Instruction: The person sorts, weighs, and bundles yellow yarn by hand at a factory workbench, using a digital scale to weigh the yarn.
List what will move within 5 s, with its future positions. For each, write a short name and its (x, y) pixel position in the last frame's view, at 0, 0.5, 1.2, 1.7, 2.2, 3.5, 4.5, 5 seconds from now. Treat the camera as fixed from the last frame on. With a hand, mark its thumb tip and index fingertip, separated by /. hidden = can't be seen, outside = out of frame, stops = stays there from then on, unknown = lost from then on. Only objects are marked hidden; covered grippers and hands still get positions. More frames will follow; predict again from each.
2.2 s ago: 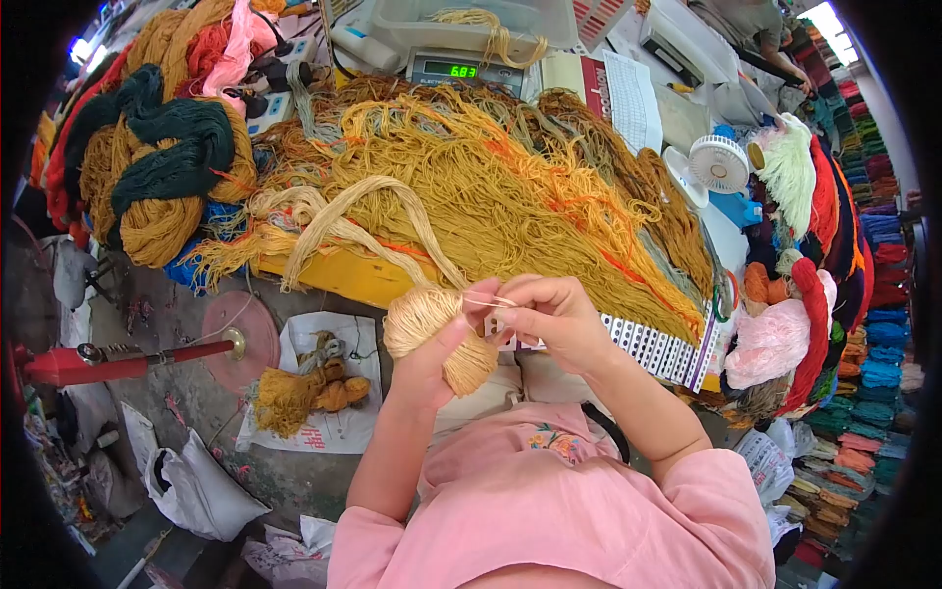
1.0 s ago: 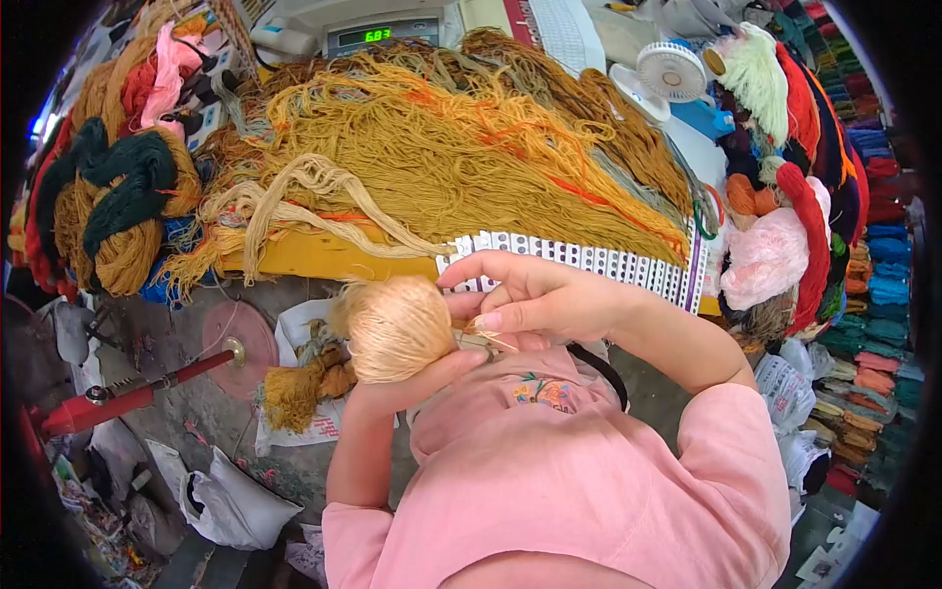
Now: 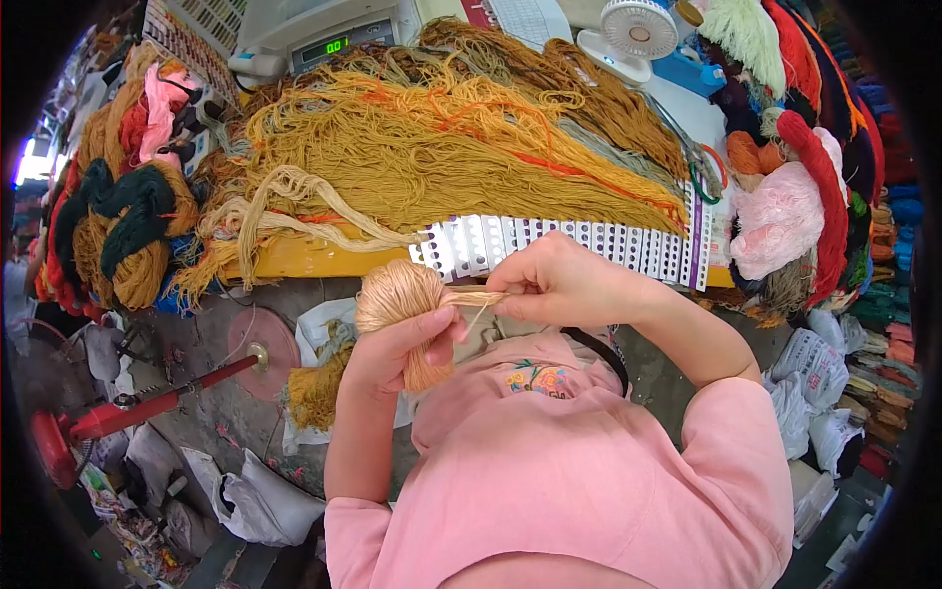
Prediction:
large beige yarn hank: (402, 309) (366, 328) (399, 248) (401, 246) (385, 248) (274, 280) (277, 309) (379, 303)
thin beige yarn bundle: (474, 299) (507, 249) (577, 172) (574, 177) (568, 182) (347, 235) (328, 213) (328, 213)
white punched thread card: hidden (436, 251) (460, 249) (456, 243) (444, 257) (444, 259) (441, 258) (432, 246)
left hand: (446, 312)/(455, 310) (340, 349)/(357, 328) (457, 244)/(455, 248) (444, 236)/(452, 243) (418, 236)/(420, 237) (219, 242)/(227, 235) (229, 278)/(248, 263) (373, 288)/(407, 255)
right hand: (515, 314)/(504, 306) (666, 165)/(652, 169) (466, 234)/(466, 230) (460, 259)/(459, 230) (463, 254)/(461, 229) (460, 241)/(452, 234) (450, 252)/(449, 219) (435, 281)/(422, 283)

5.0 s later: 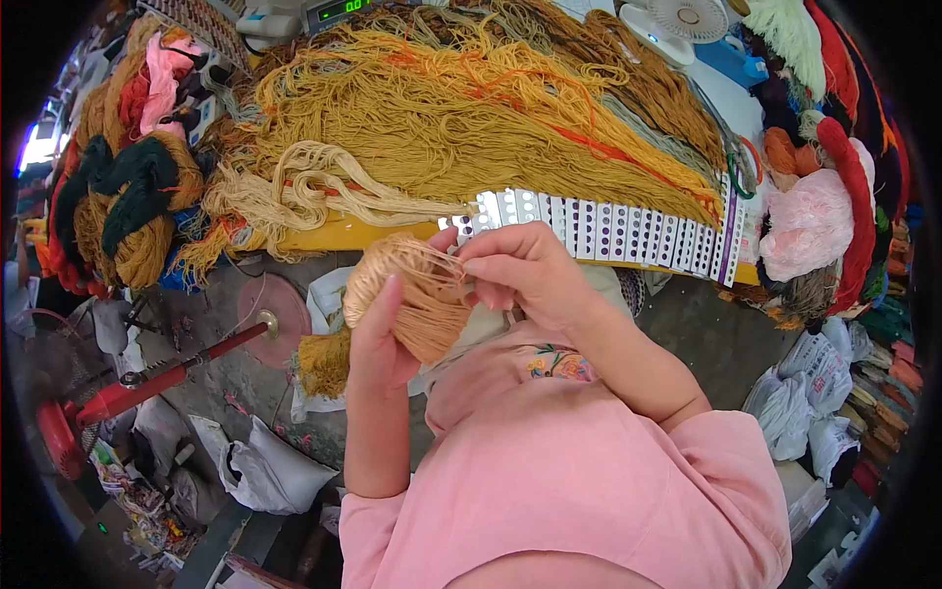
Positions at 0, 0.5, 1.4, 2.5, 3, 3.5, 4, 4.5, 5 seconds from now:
large beige yarn hank: (408, 292) (423, 296) (434, 290) (452, 290) (449, 294) (454, 290) stops
left hand: (402, 276)/(440, 237) (436, 283)/(467, 241) (455, 266)/(469, 251) (456, 260)/(488, 242) (444, 270)/(478, 241) (464, 277)/(484, 233) (448, 281)/(484, 244) (453, 279)/(483, 247) (458, 271)/(493, 252)
right hand: (471, 269)/(457, 270) (474, 271)/(461, 265) (497, 266)/(486, 262) (495, 281)/(488, 276) (541, 264)/(525, 265) (500, 263)/(489, 259) (519, 258)/(505, 255) (509, 280)/(503, 272) (536, 266)/(522, 265)

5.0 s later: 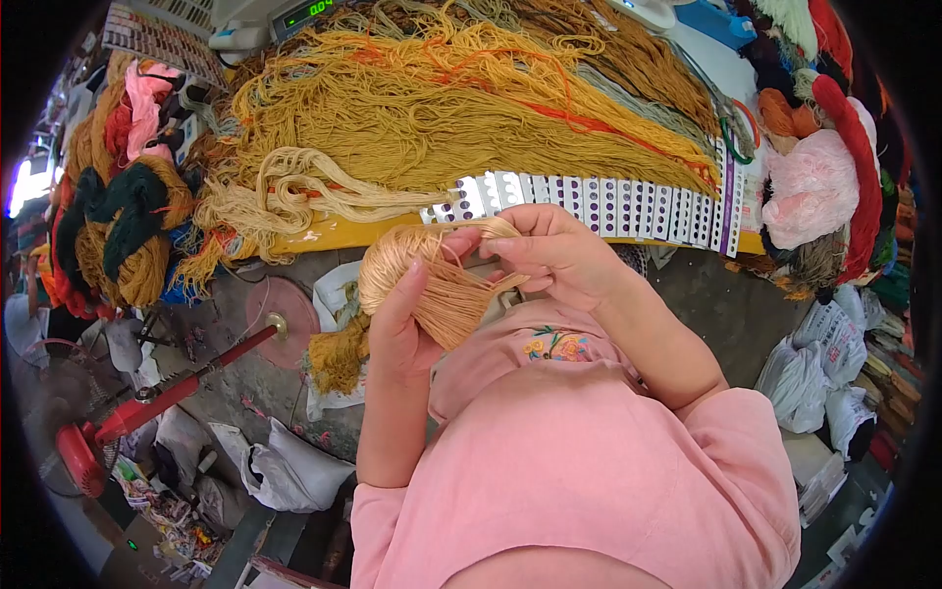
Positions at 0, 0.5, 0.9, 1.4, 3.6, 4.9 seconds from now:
large beige yarn hank: (421, 280) (425, 282) (429, 281) (434, 282) (336, 401) (306, 334)
thin beige yarn bundle: (495, 230) (499, 243) (500, 243) (501, 227) outside outside
left hand: (423, 263)/(458, 240) (420, 257)/(470, 234) (455, 267)/(472, 238) (421, 269)/(472, 228) (311, 441)/(315, 442) (297, 372)/(304, 368)
right hand: (504, 250)/(491, 250) (488, 272)/(482, 270) (500, 273)/(495, 269) (496, 246)/(481, 250) unknown

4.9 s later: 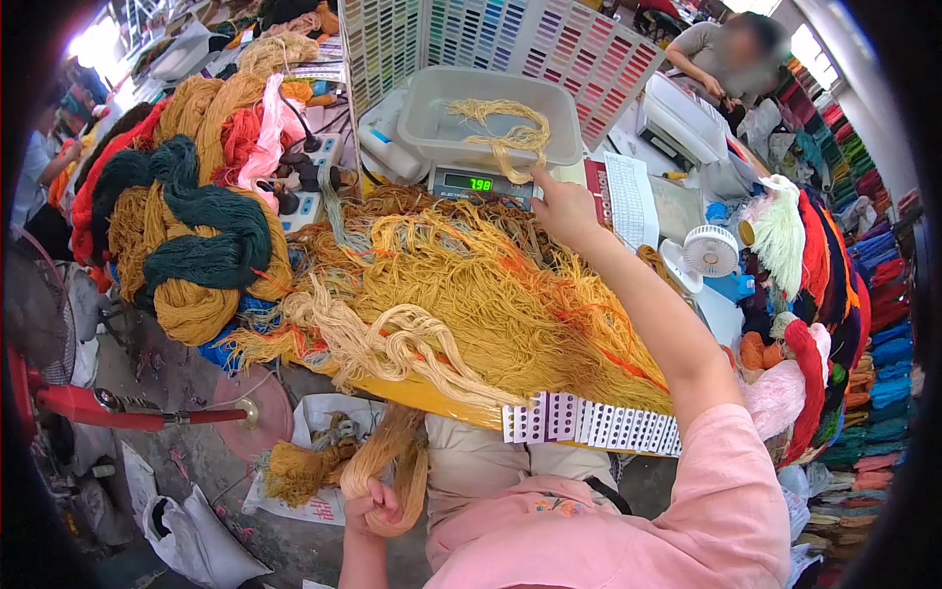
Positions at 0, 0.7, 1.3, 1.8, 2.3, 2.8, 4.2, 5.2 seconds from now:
large beige yarn hank: (386, 474) (373, 494) (507, 407) (511, 408) (507, 404) (508, 409) (407, 412) (402, 404)
thin beige yarn bundle: (505, 133) (655, 207) (663, 386) (655, 397) (654, 396) (653, 397) (447, 383) (440, 367)
white punched thread card: (537, 417) (537, 417) (559, 417) (553, 416) (542, 425) stops
left hand: (366, 504)/(374, 502) (326, 516)/(344, 483) (554, 409)/(552, 413) (552, 405)/(553, 415) (539, 400)/(535, 402) (534, 401)/(534, 404) (372, 346)/(384, 350) (387, 346)/(385, 335)
right hand: (534, 201)/(535, 175) (769, 286)/(769, 276) (571, 405)/(567, 404) (558, 430)/(566, 405) (563, 423)/(564, 406) (559, 420)/(565, 404) (557, 414)/(553, 407) (543, 416)/(551, 393)

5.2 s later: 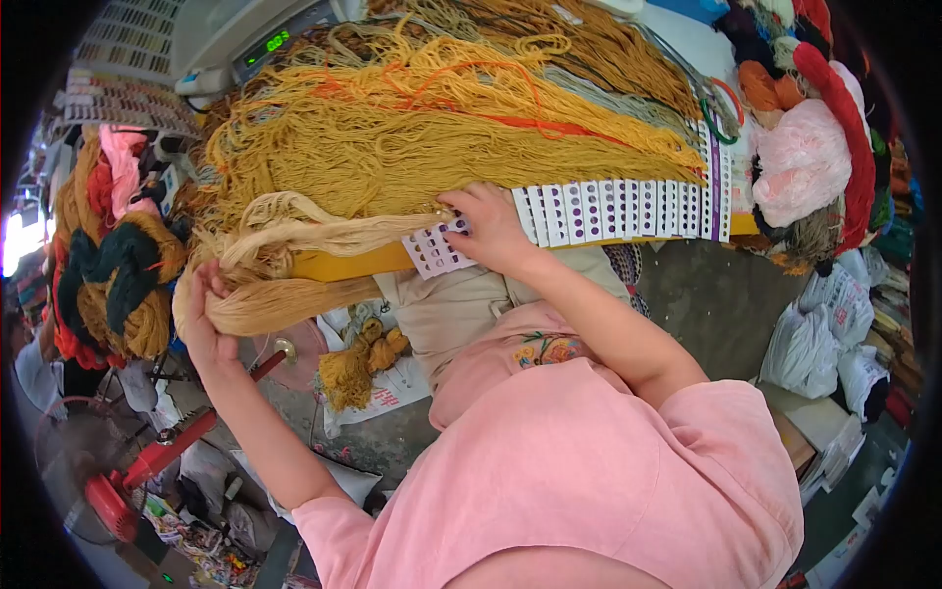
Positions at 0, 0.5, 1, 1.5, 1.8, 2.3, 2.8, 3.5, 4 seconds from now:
large beige yarn hank: (258, 306) (335, 326) (319, 338) (305, 339) (284, 353) (285, 347) (287, 345) (321, 380) (338, 418)
thin beige yarn bundle: (324, 233) (285, 217) stops
thin beige yarn bundle: hidden hidden (291, 338) (265, 344) (242, 353) (249, 358) (251, 355) (276, 258) (280, 81)
left hand: (202, 270)/(208, 257) (311, 308)/(351, 265) (331, 320)/(344, 298) (315, 312)/(323, 297) (274, 335)/(286, 336) (295, 324)/(292, 314) (290, 323)/(290, 308) (284, 415)/(283, 414) (325, 470)/(321, 462)
right hand: (452, 234)/(446, 201) (370, 302)/(370, 307) (352, 308)/(358, 322) (331, 305)/(334, 321) (310, 294)/(298, 305) (304, 324)/(307, 327) (305, 320)/(302, 318) outside/(380, 8) unknown

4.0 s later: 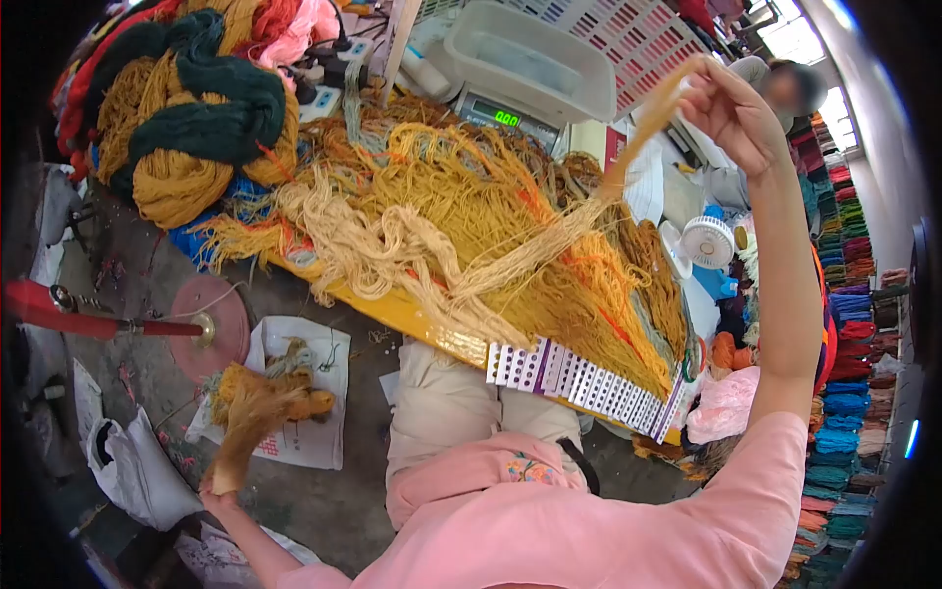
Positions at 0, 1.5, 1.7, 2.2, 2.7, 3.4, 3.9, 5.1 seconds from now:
large beige yarn hank: (243, 439) (433, 362) (438, 358) (397, 385) (395, 377) (446, 408) (459, 413) (309, 393)
thin beige yarn bundle: (596, 206) (559, 70) (559, 70) (559, 70) (507, 228) (555, 309) (570, 320) (729, 386)
left hand: (201, 481)/(200, 470) (461, 347)/(468, 347) (461, 339)/(470, 327) (392, 395)/(414, 388) (424, 362)/(431, 346) (476, 390)/(480, 374) (487, 388)/(497, 384) (337, 367)/(339, 364)
right hand: (718, 62)/(701, 64) (518, 323)/(511, 313) (516, 334)/(509, 329) (556, 154)/(551, 143) (475, 357)/(448, 337) (513, 405)/(494, 405) (521, 400)/(504, 398) (680, 338)/(674, 333)

